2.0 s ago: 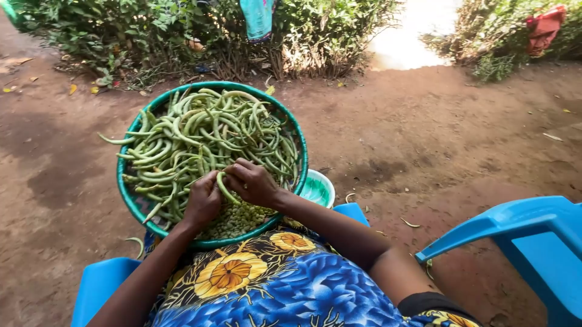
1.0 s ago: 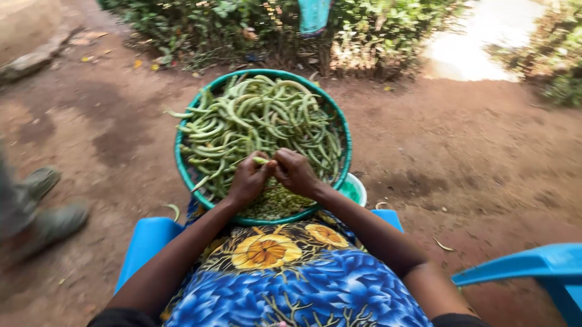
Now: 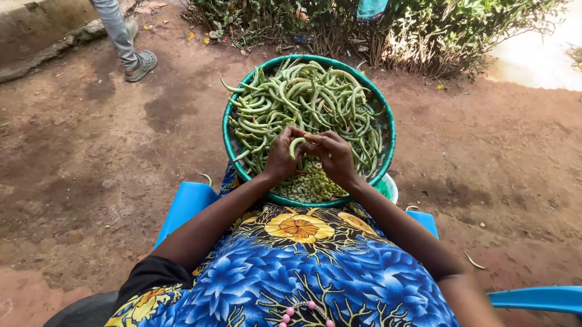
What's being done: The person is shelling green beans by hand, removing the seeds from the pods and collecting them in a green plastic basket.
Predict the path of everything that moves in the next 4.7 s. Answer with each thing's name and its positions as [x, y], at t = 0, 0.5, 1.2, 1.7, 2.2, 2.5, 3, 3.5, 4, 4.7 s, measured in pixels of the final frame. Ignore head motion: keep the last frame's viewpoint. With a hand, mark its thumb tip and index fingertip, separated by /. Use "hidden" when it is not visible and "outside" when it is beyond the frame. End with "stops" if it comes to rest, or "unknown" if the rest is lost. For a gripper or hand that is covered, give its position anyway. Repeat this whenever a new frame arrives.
green bean pod: [295, 144] [308, 147] [299, 144] [299, 140] [304, 141] [302, 143] [299, 146] [300, 145] stops
left hand: [307, 141]/[306, 136] [317, 147]/[307, 147] [314, 144]/[311, 148] [305, 140]/[311, 146] [312, 141]/[314, 156] [316, 144]/[309, 153] [311, 142]/[311, 149] [311, 145]/[315, 149] [313, 144]/[309, 147] [312, 145]/[316, 143]
right hand: [314, 141]/[306, 132] [316, 144]/[311, 149] [315, 142]/[311, 148] [313, 144]/[316, 147] [316, 142]/[315, 143] [313, 148]/[312, 149] [311, 146]/[308, 153] [314, 141]/[309, 136] [314, 145]/[313, 147] [311, 142]/[310, 135]

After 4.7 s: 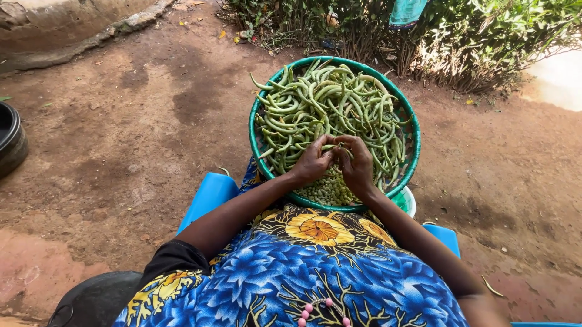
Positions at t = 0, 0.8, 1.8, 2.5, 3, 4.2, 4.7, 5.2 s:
green bean pod: [329, 147] [330, 146] [343, 146] [351, 150] [361, 142] [356, 152] [350, 156] [345, 159]
left hand: [337, 149]/[341, 148] [339, 148]/[339, 147] [338, 145]/[343, 141] [342, 150]/[348, 142] [358, 185]/[364, 148] [334, 149]/[337, 149] [332, 141]/[333, 137] [331, 141]/[332, 143]
right hand: [337, 146]/[336, 139] [341, 145]/[339, 146] [345, 140]/[346, 141] [351, 136]/[349, 141] [370, 129]/[363, 135] [351, 142]/[348, 137] [337, 143]/[339, 139] [335, 146]/[333, 143]

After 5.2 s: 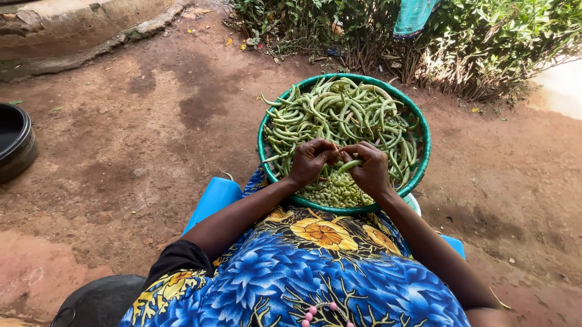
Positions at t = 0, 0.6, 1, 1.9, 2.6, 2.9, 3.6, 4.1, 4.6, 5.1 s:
green bean pod: [350, 164] [350, 166] [352, 166] [353, 163] [347, 168] [349, 166] [355, 165] [352, 167] [348, 172] [343, 174]
left hand: [336, 147]/[338, 149] [338, 152]/[339, 154] [343, 157]/[342, 157] [342, 157]/[340, 157] [340, 160]/[343, 161] [341, 149]/[342, 150] [336, 144]/[334, 151] [340, 151]/[340, 156] [332, 145]/[335, 152] [327, 140]/[331, 148]
right hand: [341, 152]/[339, 148] [341, 155]/[340, 154] [342, 159]/[343, 159] [343, 159]/[342, 159] [348, 153]/[345, 154] [349, 152]/[348, 153] [341, 152]/[337, 161] [343, 150]/[341, 158] [338, 155]/[337, 159] [334, 162]/[333, 162]

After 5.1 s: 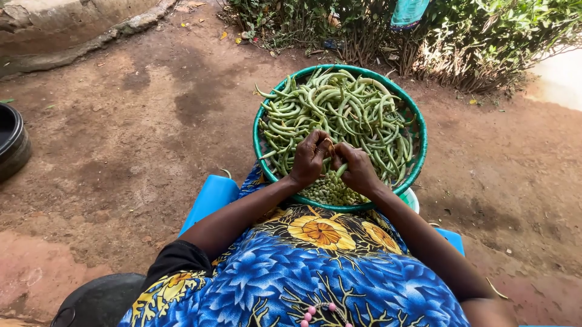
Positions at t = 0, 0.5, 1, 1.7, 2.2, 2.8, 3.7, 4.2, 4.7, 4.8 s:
green bean pod: [341, 170] [341, 170] [349, 169] [369, 153] [351, 152] [330, 162] [325, 161] [322, 161] [343, 156] [348, 155]
short orange-brown bean pod: [330, 144] [327, 141] [333, 140] [365, 137] [353, 141] [331, 152] hidden hidden hidden hidden
long pinkish-tan bean pod: hidden hidden hidden hidden hidden [295, 150] [283, 164] [286, 166] [338, 148] [337, 145]
round green basket of beans: [340, 138] [340, 138] [340, 138] [340, 138] [340, 138] [317, 105] [297, 122] [293, 123] [309, 124] [309, 124]
left hand: [325, 137]/[329, 144] [323, 136]/[327, 143] [324, 137]/[326, 140] [332, 166]/[335, 159] [325, 156]/[339, 146] [262, 158]/[259, 160] [268, 156]/[253, 168] [276, 170]/[259, 178] [335, 150]/[332, 144] [334, 150]/[331, 143]
right hand: [332, 158]/[331, 158] [332, 155]/[328, 154] [337, 149]/[333, 155] [363, 137]/[354, 143] [349, 149]/[354, 144] [336, 169]/[333, 152] unknown

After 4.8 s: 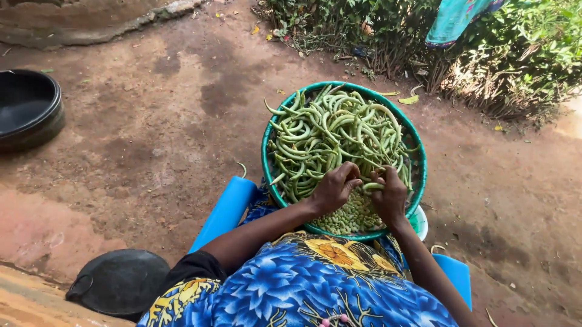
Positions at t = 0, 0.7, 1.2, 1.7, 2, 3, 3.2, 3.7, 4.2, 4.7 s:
green bean pod: [373, 186] [392, 187] [370, 202] [378, 195] [379, 198] [373, 202] [371, 204] [369, 202] [403, 197] [379, 199]
long pinkish-tan bean pod: [363, 174] [362, 159] [353, 159] [354, 159] [343, 157] [346, 155] [347, 158] [350, 160] [368, 161] [350, 167]
left hand: [361, 181]/[359, 174] [368, 185]/[364, 182] [363, 178]/[360, 179] [359, 174]/[359, 176] [354, 166]/[352, 167] [364, 178]/[359, 177] [364, 180]/[360, 181] [368, 186]/[363, 183] [365, 181]/[364, 182] [363, 177]/[360, 178]
right hand: [371, 175]/[376, 174] [372, 174]/[371, 171] [355, 186]/[356, 184] [358, 184]/[353, 187] [356, 185]/[353, 181] [364, 182]/[360, 180] [365, 183]/[360, 185] [368, 185]/[361, 188] [380, 184]/[375, 191] [370, 185]/[370, 180]

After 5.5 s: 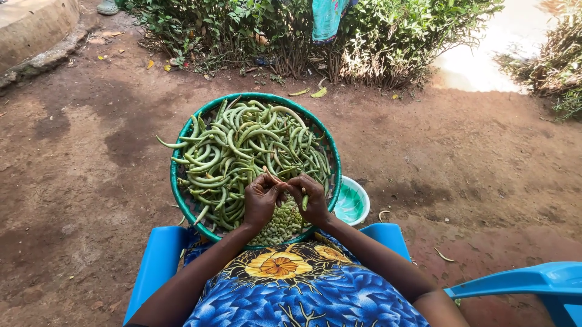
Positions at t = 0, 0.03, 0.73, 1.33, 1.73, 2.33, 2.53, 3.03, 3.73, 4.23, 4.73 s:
long pinkish-tan bean pod: [271, 175] [271, 177] [258, 180] [265, 190] [263, 177] [277, 176] [274, 177] [271, 185] [277, 181] [277, 186] [275, 186]

